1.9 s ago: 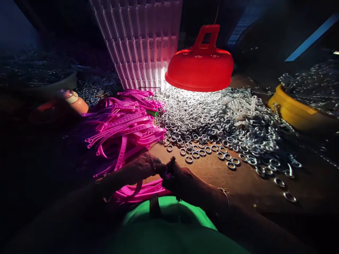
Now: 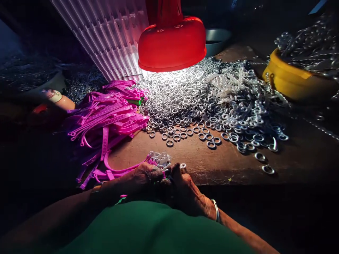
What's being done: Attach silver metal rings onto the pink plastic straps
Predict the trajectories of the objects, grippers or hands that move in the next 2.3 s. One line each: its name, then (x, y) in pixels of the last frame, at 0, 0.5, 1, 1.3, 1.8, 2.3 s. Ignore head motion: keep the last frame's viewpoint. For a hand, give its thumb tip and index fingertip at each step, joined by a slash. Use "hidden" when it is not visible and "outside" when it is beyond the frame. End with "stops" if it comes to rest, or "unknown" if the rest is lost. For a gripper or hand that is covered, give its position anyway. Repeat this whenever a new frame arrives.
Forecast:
pink plastic strap: hidden (134, 173) (137, 165) (135, 164) (138, 162) (138, 160)
silver metal ring: (168, 173) (152, 169) (137, 165) (140, 162) (142, 163) (139, 162)

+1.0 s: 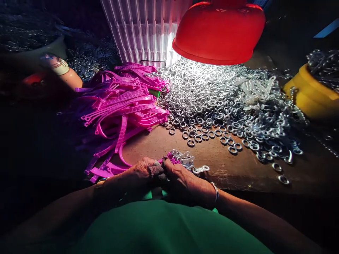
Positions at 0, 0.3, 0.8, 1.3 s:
right hand: (165, 178)/(166, 175) (169, 175)/(167, 172) (169, 173)/(170, 173) (165, 173)/(167, 174)

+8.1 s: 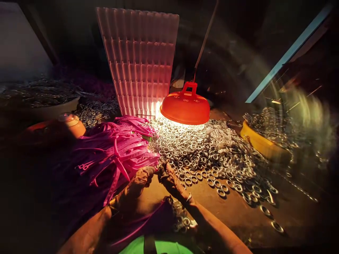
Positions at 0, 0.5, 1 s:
pink plastic strap: hidden (155, 171) (156, 218)
silver metal ring: (162, 165) (161, 184) (160, 211)

